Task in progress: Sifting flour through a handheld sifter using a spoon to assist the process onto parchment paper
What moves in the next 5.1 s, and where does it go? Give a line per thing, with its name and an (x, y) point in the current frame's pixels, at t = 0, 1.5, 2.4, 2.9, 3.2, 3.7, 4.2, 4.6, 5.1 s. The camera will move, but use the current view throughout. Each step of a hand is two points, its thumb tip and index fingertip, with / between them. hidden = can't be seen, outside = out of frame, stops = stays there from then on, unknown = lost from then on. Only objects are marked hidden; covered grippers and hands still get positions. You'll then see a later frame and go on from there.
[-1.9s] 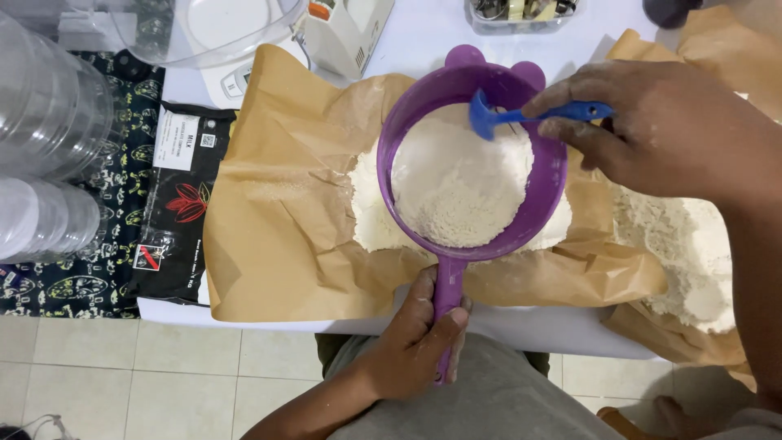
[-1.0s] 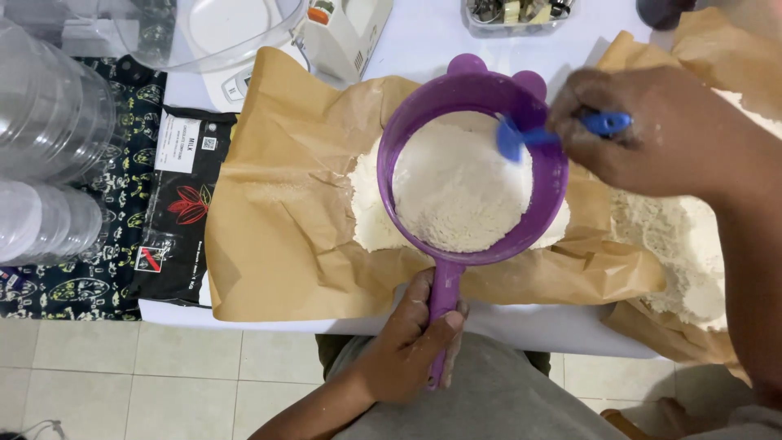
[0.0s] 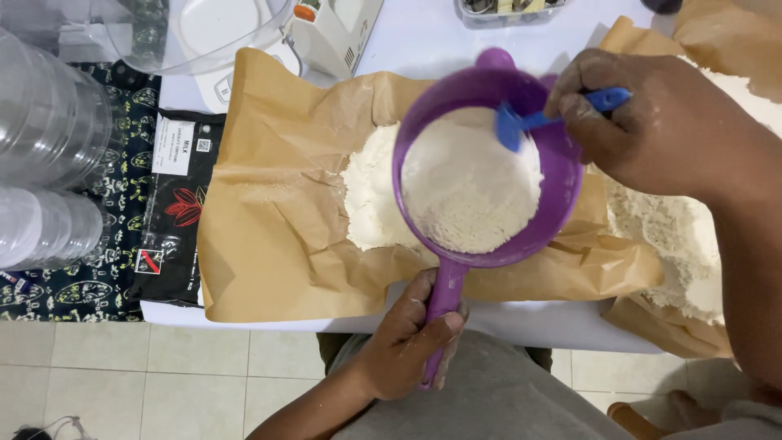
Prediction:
purple handheld sifter: (484, 176) (467, 160) (458, 164) (472, 169) (470, 173) (442, 161) (475, 175) (457, 164) (429, 158)
blue plastic spoon: (545, 119) (554, 122) (477, 179) (480, 178) (490, 165) (554, 94) (525, 109) (492, 199) (547, 152)
left hand: (457, 312)/(464, 296) (443, 309)/(460, 279) (449, 306)/(457, 292) (455, 313)/(470, 275) (455, 313)/(469, 274) (439, 299)/(444, 293) (448, 312)/(462, 291) (446, 300)/(456, 280) (430, 293)/(442, 273)
right hand: (566, 106)/(556, 117) (560, 113)/(564, 128) (489, 134)/(482, 174) (493, 108)/(481, 166) (515, 95)/(490, 146) (625, 48)/(581, 81) (568, 83)/(537, 111) (524, 168)/(500, 197) (579, 121)/(563, 134)

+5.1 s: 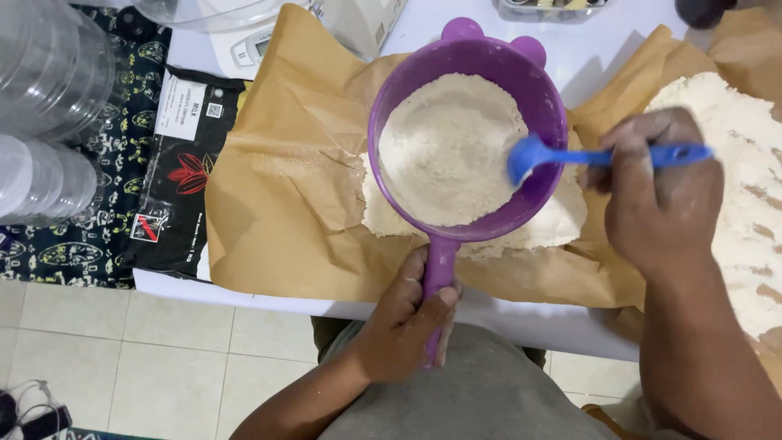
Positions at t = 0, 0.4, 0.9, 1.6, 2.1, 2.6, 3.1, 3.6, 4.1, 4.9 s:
purple handheld sifter: (467, 150) (497, 162) (484, 157) (494, 162) (494, 159) (489, 152) (485, 147) (489, 149) (484, 164) (468, 162)
blue plastic spoon: (586, 158) (506, 155) (575, 161) (576, 135) (559, 156) (565, 166) (589, 159) (587, 141) (539, 218) (498, 214)
left hand: (455, 290)/(466, 271) (472, 300)/(475, 287) (461, 295)/(467, 284) (470, 300)/(475, 289) (466, 302)/(476, 279) (463, 296)/(471, 278) (463, 290)/(476, 270) (465, 295)/(473, 280) (466, 299)/(472, 281) (465, 303)/(468, 284)
right hand: (626, 129)/(606, 141) (532, 154)/(513, 155) (600, 159)/(593, 158) (593, 159)/(576, 159) (594, 191)/(580, 175) (604, 202)/(582, 190) (634, 203)/(628, 181) (605, 188)/(587, 170) (569, 236)/(554, 229) (518, 185)/(494, 210)

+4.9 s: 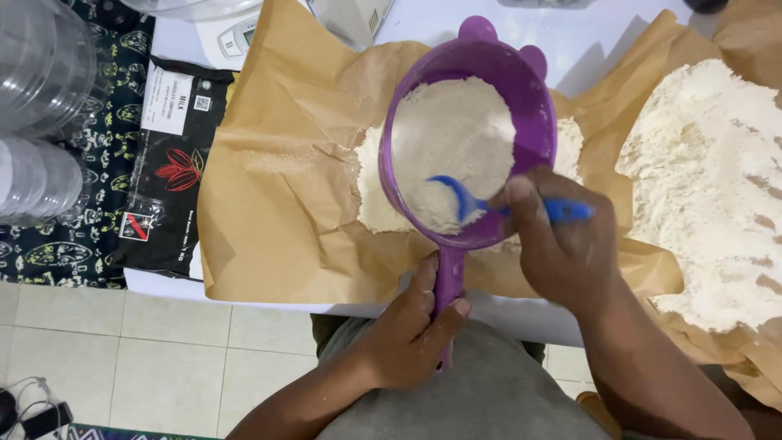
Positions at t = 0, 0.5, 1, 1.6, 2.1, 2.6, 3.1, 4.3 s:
purple handheld sifter: (467, 154) (442, 152) (427, 145) (445, 133) (472, 162) (410, 147) (426, 152) (421, 156)
blue plastic spoon: (499, 209) (459, 146) (458, 140) (567, 108) (639, 73) (637, 60) (640, 68) (529, 122)
left hand: (465, 300)/(468, 280) (435, 297)/(448, 275) (426, 292)/(440, 273) (403, 288)/(432, 247) (446, 324)/(464, 289) (414, 305)/(429, 281) (416, 321)/(435, 286) (414, 307)/(424, 300)
right hand: (519, 179)/(494, 204) (480, 160)/(473, 170) (477, 173)/(460, 157) (604, 171)/(587, 133) (702, 126)/(660, 102) (682, 117)/(640, 92) (681, 130)/(641, 97) (548, 152)/(548, 143)

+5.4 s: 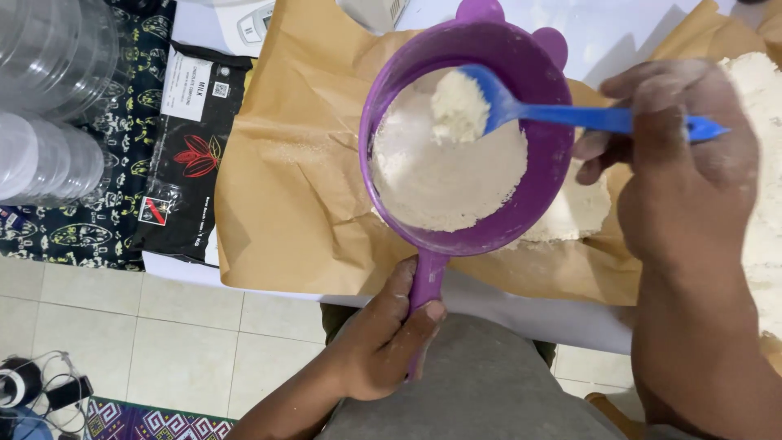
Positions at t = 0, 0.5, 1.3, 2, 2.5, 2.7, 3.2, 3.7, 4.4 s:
purple handheld sifter: (464, 150) (483, 163) (474, 150) (480, 153) (485, 156) (493, 163) (491, 160) (485, 170) (519, 172)
blue plastic spoon: (568, 116) (566, 137) (627, 139) (618, 146) (619, 152) (611, 156) (498, 198) (532, 186) (547, 102)
left hand: (437, 306)/(450, 278) (435, 312)/(453, 278) (432, 307)/(446, 278) (436, 307)/(445, 289) (440, 307)/(442, 286) (442, 307)/(446, 295) (447, 307)/(456, 283) (443, 310)/(455, 290) (462, 314)/(466, 299)
right hand: (652, 84)/(620, 98) (612, 200)/(598, 177) (726, 202)/(681, 184) (721, 205)/(668, 186) (716, 206)/(680, 186) (703, 200)/(665, 187) (530, 176)/(511, 192) (547, 150)/(536, 178) (567, 78)/(557, 98)

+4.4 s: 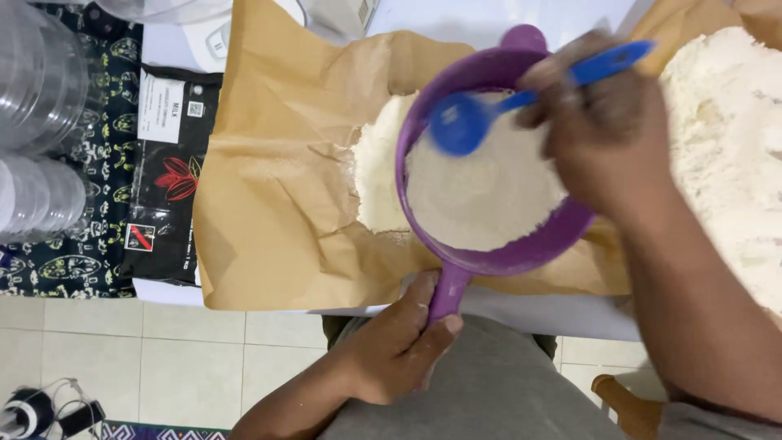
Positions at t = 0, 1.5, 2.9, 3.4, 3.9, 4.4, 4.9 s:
purple handheld sifter: (501, 172) (453, 148) (500, 181) (510, 185) (514, 186) (491, 175) (477, 159)
blue plastic spoon: (523, 100) (450, 173) (562, 83) (578, 81) (593, 69) (524, 96) (526, 104)
left hand: (453, 320)/(458, 303) (438, 305)/(450, 273) (450, 341)/(449, 326) (457, 346)/(456, 332) (454, 336)/(460, 323) (449, 325)/(457, 304) (438, 316)/(451, 289)
right hand: (540, 75)/(533, 96) (460, 139)/(461, 178) (536, 92)/(525, 22) (547, 92)/outside (594, 3)/(586, 12) (559, 76)/(548, 88) (559, 152)/(534, 132)

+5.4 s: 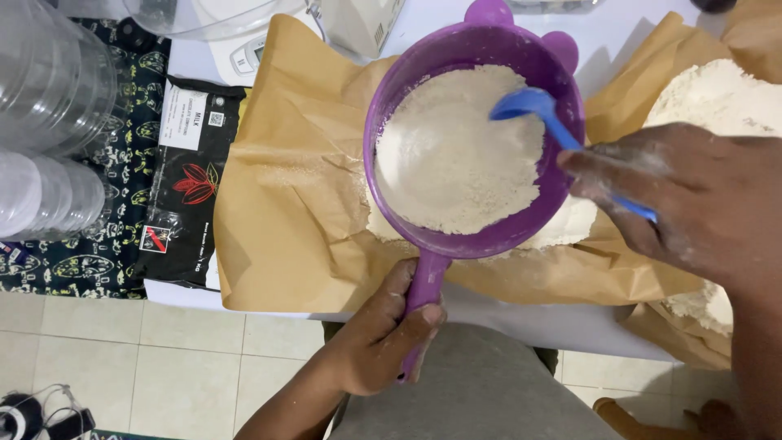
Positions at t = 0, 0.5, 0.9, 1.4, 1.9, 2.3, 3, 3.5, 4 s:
purple handheld sifter: (472, 152) (479, 183) (492, 179) (490, 173) (489, 171) (488, 171) (480, 159) (487, 163) (487, 162)
blue plastic spoon: (567, 142) (503, 222) (565, 163) (536, 169) (505, 189) (489, 193) (575, 141) (587, 122) (584, 118)
left hand: (434, 307)/(450, 279) (456, 317)/(456, 301) (464, 318)/(471, 306) (461, 312)/(473, 289) (460, 313)/(467, 295) (462, 313)/(469, 287) (461, 314)/(467, 290) (463, 324)/(473, 280) (462, 319)/(467, 295)
right hand: (593, 196)/(578, 189) (543, 191)/(508, 218) (631, 152)/(581, 165) (564, 206)/(543, 197) (553, 197)/(533, 203) (527, 201)/(511, 204) (610, 150)/(585, 169) (619, 139)/(592, 158) (617, 127)/(587, 142)

